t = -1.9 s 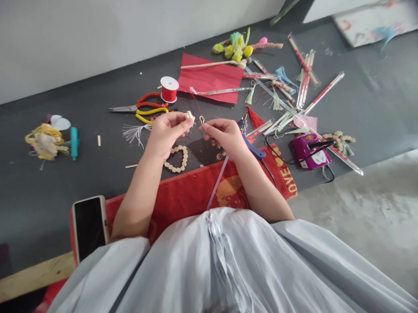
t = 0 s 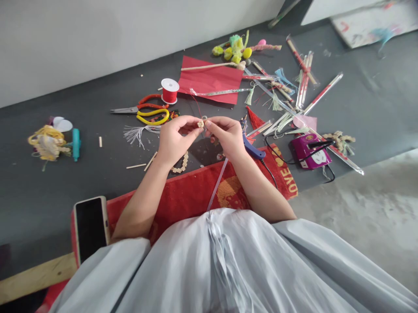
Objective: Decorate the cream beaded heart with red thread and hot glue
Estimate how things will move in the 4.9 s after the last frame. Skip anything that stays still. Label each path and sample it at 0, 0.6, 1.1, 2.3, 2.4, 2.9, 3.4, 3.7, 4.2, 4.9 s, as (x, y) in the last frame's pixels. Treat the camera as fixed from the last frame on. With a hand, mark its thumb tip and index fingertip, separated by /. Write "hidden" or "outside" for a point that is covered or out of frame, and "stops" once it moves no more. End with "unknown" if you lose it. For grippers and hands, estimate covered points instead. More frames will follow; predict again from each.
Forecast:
metal key ring with clasp: (204, 119) (204, 118) hidden hidden hidden (202, 121) (200, 125) (198, 125) (198, 127) (194, 125)
left hand: (202, 129)/(202, 124) (204, 132)/(205, 124) (205, 130)/(200, 123) (197, 128)/(199, 123) (196, 127)/(199, 123) (196, 130)/(204, 123) (196, 128)/(201, 127) (196, 131)/(197, 124) (196, 132)/(196, 118) (194, 119)/(193, 111)
right hand: (202, 120)/(201, 124) (202, 121)/(201, 124) (200, 123)/(198, 129) (201, 124)/(201, 124) (200, 125)/(200, 124) (200, 129)/(202, 127) (205, 126)/(203, 125) (204, 125)/(203, 123) (203, 124)/(203, 123) (200, 131)/(200, 126)

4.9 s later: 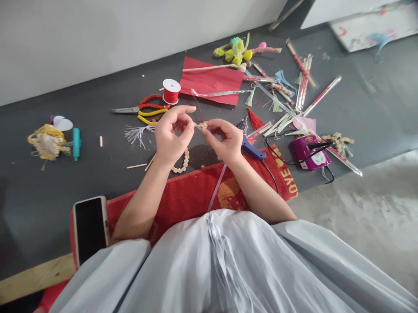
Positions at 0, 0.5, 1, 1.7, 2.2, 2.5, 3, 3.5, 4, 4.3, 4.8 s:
left hand: (195, 119)/(194, 111) (203, 123)/(198, 130) (198, 126)/(198, 128) (195, 133)/(194, 115) (205, 132)/(200, 129) (206, 128)/(198, 129) (202, 122)/(192, 125) (201, 119)/(192, 123) (200, 120)/(193, 123) (190, 112)/(190, 117) (200, 137)/(204, 126)

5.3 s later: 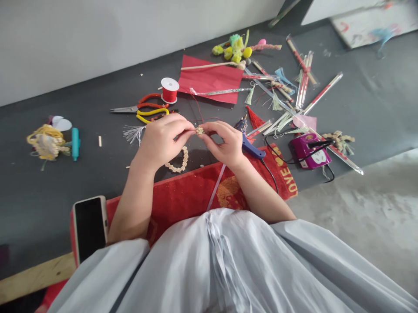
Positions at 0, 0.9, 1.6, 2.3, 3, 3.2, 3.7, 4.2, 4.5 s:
left hand: (192, 130)/(195, 133) (198, 126)/(194, 130) (183, 125)/(187, 130) (189, 130)/(193, 132) (189, 130)/(194, 132) (190, 130)/(194, 132) (193, 131)/(196, 133) (204, 134)/(200, 124) (204, 128)/(196, 127)
right hand: (199, 135)/(196, 131) (199, 129)/(200, 126) (193, 136)/(193, 135) (196, 128)/(196, 138) (199, 128)/(195, 139) (199, 129)/(194, 140) (200, 129)/(197, 142) (200, 128)/(204, 141) (201, 127)/(198, 139)

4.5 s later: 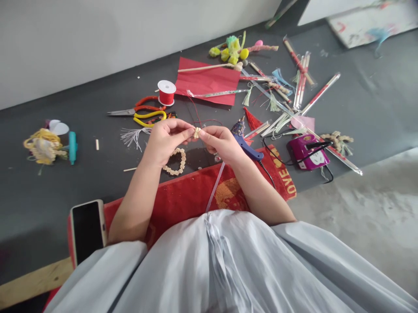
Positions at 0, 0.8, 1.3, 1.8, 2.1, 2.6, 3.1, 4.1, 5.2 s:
left hand: (201, 131)/(193, 130) (196, 124)/(186, 148) (202, 139)/(185, 150) (194, 137)/(187, 145) (198, 145)/(197, 134) (205, 141)/(200, 133) (199, 131)/(196, 132) (203, 136)/(200, 132) (202, 140)/(204, 127)
right hand: (196, 131)/(195, 141) (194, 136)/(195, 144) (192, 139)/(195, 146) (194, 137)/(195, 146) (193, 137)/(195, 146) (193, 132)/(198, 142) (193, 132)/(197, 141) (192, 135)/(197, 143) (195, 132)/(198, 139)

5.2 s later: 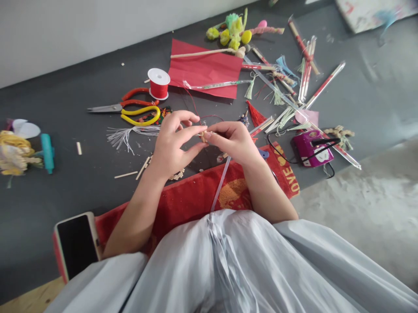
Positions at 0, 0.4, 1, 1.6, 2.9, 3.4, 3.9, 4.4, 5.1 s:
small cream wooden flower charm: (204, 136) (207, 132) (204, 130) (204, 129) (204, 127) (203, 131) (197, 144) (202, 141) (197, 131)
metal key ring with clasp: hidden hidden hidden hidden (214, 130) (213, 136) (203, 128) (204, 128) (203, 138)
left hand: (204, 142)/(207, 127) (199, 133)/(203, 132) (201, 137)/(205, 121) (198, 133)/(201, 119) (203, 134)/(202, 126) (199, 130)/(198, 127) (207, 125)/(197, 143) (209, 131)/(198, 138) (197, 125)/(191, 128)
right hand: (198, 134)/(199, 140) (201, 127)/(204, 137) (202, 125)/(202, 135) (199, 126)/(201, 135) (204, 132)/(198, 126) (204, 137)/(197, 127) (203, 143)/(192, 138) (207, 138)/(196, 131) (246, 140)/(244, 134)

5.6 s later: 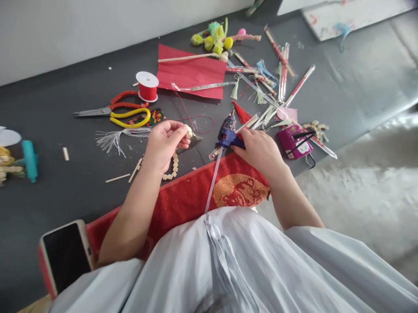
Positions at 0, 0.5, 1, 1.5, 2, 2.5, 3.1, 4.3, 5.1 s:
small cream wooden flower charm: (189, 131) (190, 132) (193, 133) (203, 135) (206, 131) (204, 134) (201, 133) (194, 127) (194, 127)
metal key ring with clasp: (195, 137) (193, 129) (194, 126) hidden hidden hidden hidden hidden hidden
blue hot glue gun: (229, 136) (260, 122) hidden (227, 92) (230, 88) (224, 90) (227, 87) (228, 127) (229, 128)
left hand: (188, 127)/(184, 130) (189, 125)/(184, 129) (194, 127)/(189, 131) (207, 128)/(200, 133) (210, 131)/(204, 130) (209, 134)/(200, 132) (199, 135)/(197, 129) (192, 129)/(188, 124) (191, 130)/(189, 125)
right hand: (234, 146)/(238, 138) (251, 131)/(244, 132) (212, 134)/(221, 125) (198, 130)/(207, 119) (204, 125)/(210, 117) (200, 127)/(207, 117) (214, 115)/(212, 114) (232, 148)/(231, 162) (235, 148)/(231, 163)

